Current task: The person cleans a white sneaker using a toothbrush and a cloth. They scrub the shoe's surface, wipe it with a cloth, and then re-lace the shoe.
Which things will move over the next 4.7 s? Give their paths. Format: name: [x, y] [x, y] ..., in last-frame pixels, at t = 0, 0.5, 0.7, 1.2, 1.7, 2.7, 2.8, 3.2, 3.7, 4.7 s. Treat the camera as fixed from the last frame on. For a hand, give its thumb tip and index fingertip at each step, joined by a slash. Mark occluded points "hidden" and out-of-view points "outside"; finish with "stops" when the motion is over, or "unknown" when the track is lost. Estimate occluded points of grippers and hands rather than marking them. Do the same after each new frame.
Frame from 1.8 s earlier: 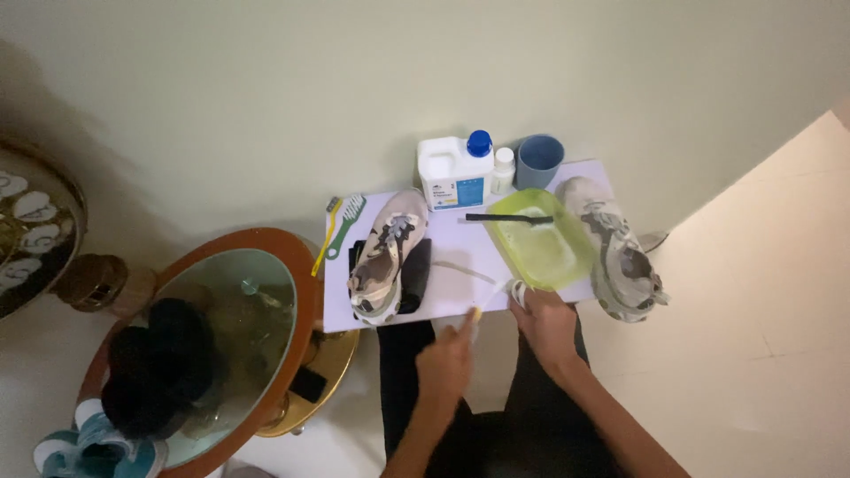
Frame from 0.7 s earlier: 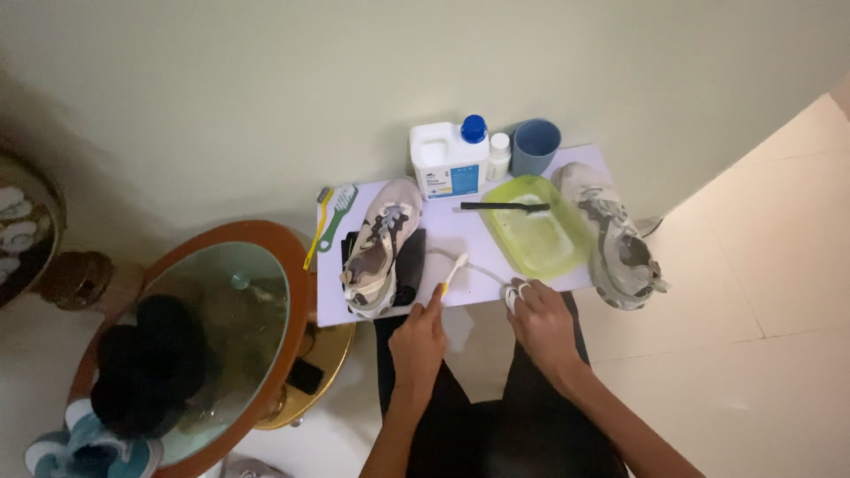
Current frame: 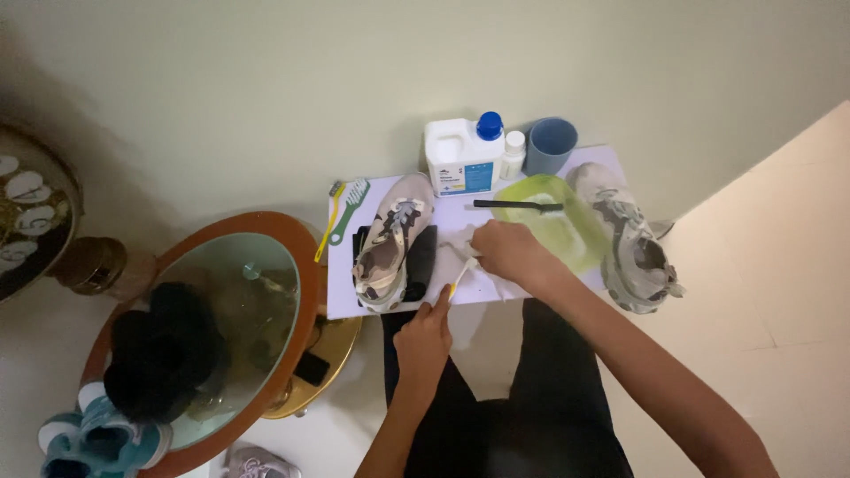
white and yellow toothbrush: [456, 284] [444, 287] [444, 289] [441, 290] [439, 290] [434, 288] [469, 305] [420, 288] [461, 310] [428, 276]
white shoelace: [469, 251] [467, 249] [469, 249] [459, 246] [482, 245] [499, 264] stops
left hand: [442, 310]/[449, 287] [431, 314]/[438, 290] [431, 312]/[438, 290] [430, 315]/[437, 291] [426, 317]/[433, 295] [426, 322]/[427, 293] [453, 334]/[459, 308] [412, 317]/[414, 292] [447, 335]/[452, 311] [417, 303]/[419, 282]
right hand: [483, 259]/[487, 255] [486, 243]/[484, 239] [497, 237]/[487, 234] [477, 255]/[470, 254] [488, 276]/[475, 267] [512, 293]/[504, 285] [516, 293]/[506, 286] [519, 300]/[514, 291] [520, 301]/[511, 288] [513, 293]/[507, 288]

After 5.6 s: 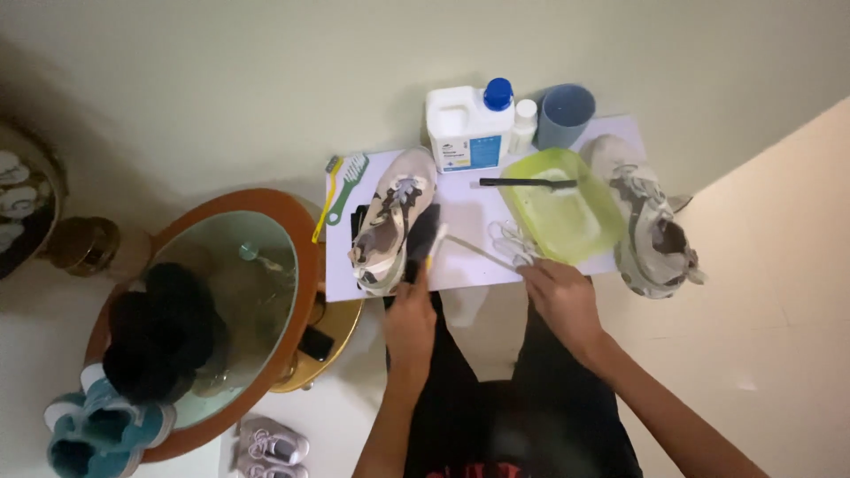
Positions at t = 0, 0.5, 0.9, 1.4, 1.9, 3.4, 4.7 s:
white and yellow toothbrush: [430, 259] [490, 290] [437, 269] [496, 292] [437, 272] [430, 267] [465, 280]
left hand: [419, 298]/[424, 263] [463, 325]/[478, 295] [423, 310]/[431, 272] [470, 323]/[485, 295] [436, 304]/[436, 306] [417, 310]/[420, 271] [446, 319]/[460, 278]

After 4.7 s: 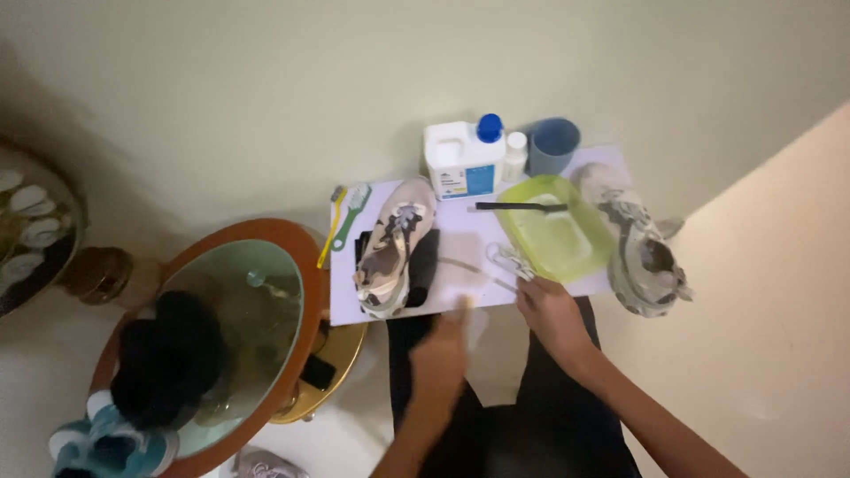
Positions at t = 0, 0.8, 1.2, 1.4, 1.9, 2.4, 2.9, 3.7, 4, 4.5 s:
white and yellow toothbrush: [466, 300] [450, 295] [434, 281] [495, 307] [437, 273] [519, 239] [530, 233] stops
white shoelace: [506, 264] [508, 266] [506, 262] [505, 263] [509, 265] [510, 266] [511, 257] [428, 241] [404, 155] [372, 213]
white and grey unlaced sneaker: [396, 246] [396, 246] [396, 246] [396, 246] [396, 246] [396, 246] [396, 246] [397, 238] [392, 237] [327, 233]
left hand: [448, 340]/[462, 299] [432, 332]/[444, 293] [426, 332]/[432, 293] [471, 338]/[482, 310] [434, 307]/[428, 278] [509, 251]/[501, 222] [508, 232]/[503, 197] [399, 274]/[382, 248] [393, 268]/[372, 233] [331, 264]/[299, 233]
right hand: [520, 295]/[526, 301] [521, 298]/[520, 287] [520, 296]/[520, 290] [520, 296]/[527, 303] [519, 294]/[518, 284] [503, 303]/[500, 281] [497, 288]/[488, 262] [440, 243]/[436, 230] [414, 158]/[415, 140] [388, 211]/[375, 205]

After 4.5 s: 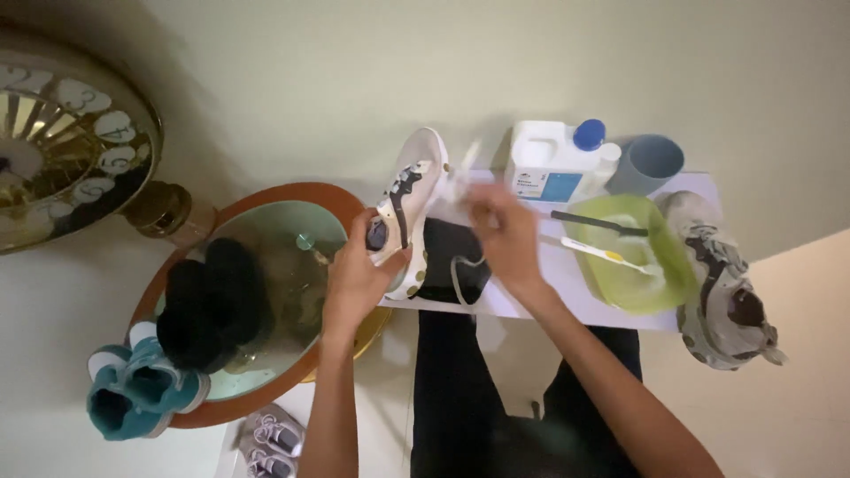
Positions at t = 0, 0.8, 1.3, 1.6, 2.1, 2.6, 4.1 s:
white shoelace: [458, 206] [484, 240] [496, 243] [518, 257] [516, 270] [492, 250] [597, 239]
white and grey unlaced sneaker: [405, 216] [429, 219] [477, 225] [477, 228] [471, 235] stops
dark grey cloth with yellow side: [452, 263] [472, 238] [495, 256] [509, 262] [507, 258] [491, 275] [522, 264]
left hand: [408, 251]/[377, 211] [429, 258]/[400, 214] [487, 273]/[465, 231] [480, 271]/[462, 231] [510, 286]/[510, 267] [485, 269]/[517, 258] [516, 252]/[499, 232]
right hand: [474, 207]/[465, 197] [497, 257]/[489, 221] [504, 269]/[497, 219] [519, 283]/[534, 222] [505, 310]/[515, 266] [496, 261]/[510, 212] [650, 187]/[611, 202]

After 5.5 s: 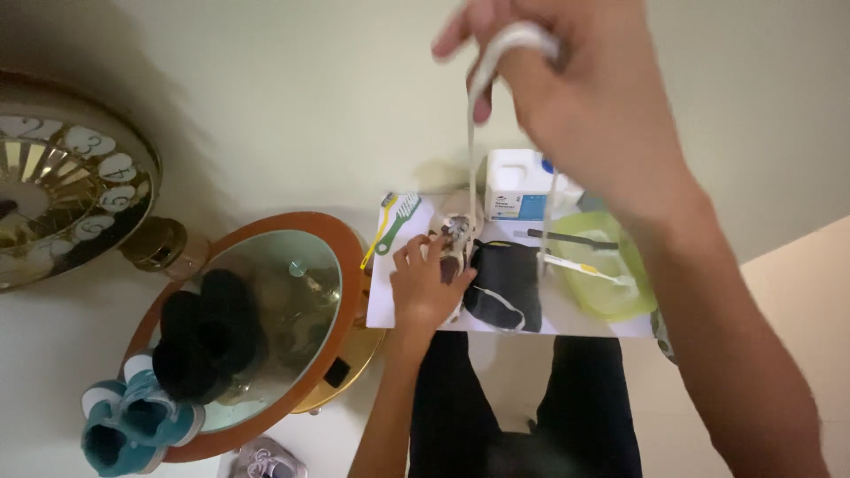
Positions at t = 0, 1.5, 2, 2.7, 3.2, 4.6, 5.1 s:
white and yellow toothbrush: [584, 268] [591, 263] [583, 255] [570, 255] [548, 256] [533, 215] [392, 230]
white shoelace: [491, 60] [548, 330] [538, 327] [522, 321] [570, 279] [737, 91] [498, 269]
left hand: [472, 270]/[441, 242] [572, 257]/[566, 261] [554, 251]/[551, 259] [544, 253]/[538, 259] [531, 249]/[527, 258] [500, 227]/[506, 229] [376, 250]/[379, 242]
right hand: [509, 48]/[455, 47] [622, 306]/[610, 295] [594, 326]/[589, 322] [552, 319]/[560, 321] [589, 250]/[589, 248] outside [525, 244]/[522, 245]

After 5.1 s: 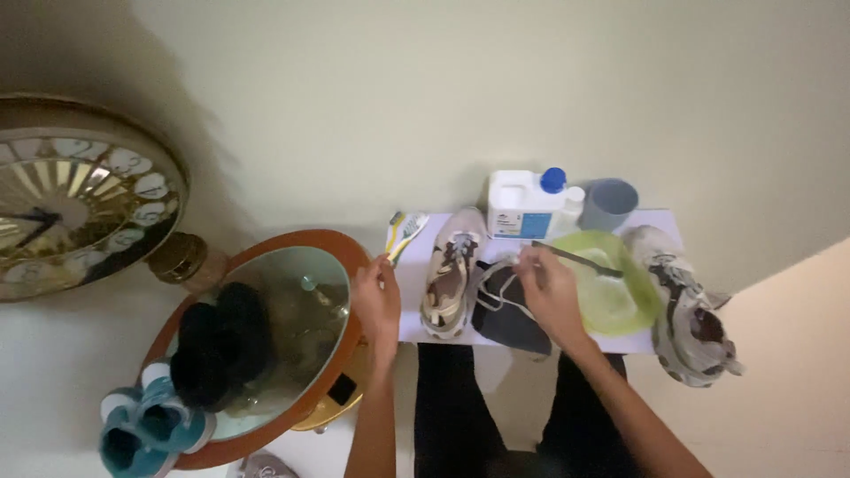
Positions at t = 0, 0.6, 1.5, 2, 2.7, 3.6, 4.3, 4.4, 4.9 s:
white and yellow toothbrush: [400, 247] [417, 252] stops
white shoelace: [499, 285] [500, 283] [536, 305] [514, 291] [510, 304] [498, 307] [538, 244] [531, 271] [482, 316]
black toothbrush: [578, 259] [578, 259] [578, 250] [578, 242] [533, 217] [416, 230] [428, 236] stops
left hand: [384, 266]/[387, 258] [414, 270]/[409, 262] [553, 245]/[543, 246] [553, 244]/[537, 243] [500, 228]/[496, 226] [408, 256]/[400, 249] [481, 297]/[458, 273] [472, 306]/[456, 287] [440, 290]/[433, 305]
right hand: [524, 261]/[522, 263] [514, 311]/[509, 293] [547, 324]/[546, 315] [519, 284]/[510, 274] [547, 283]/[539, 268] [510, 313]/[520, 284] [556, 231]/[554, 215] [552, 252]/[545, 238] [483, 317]/[475, 301]

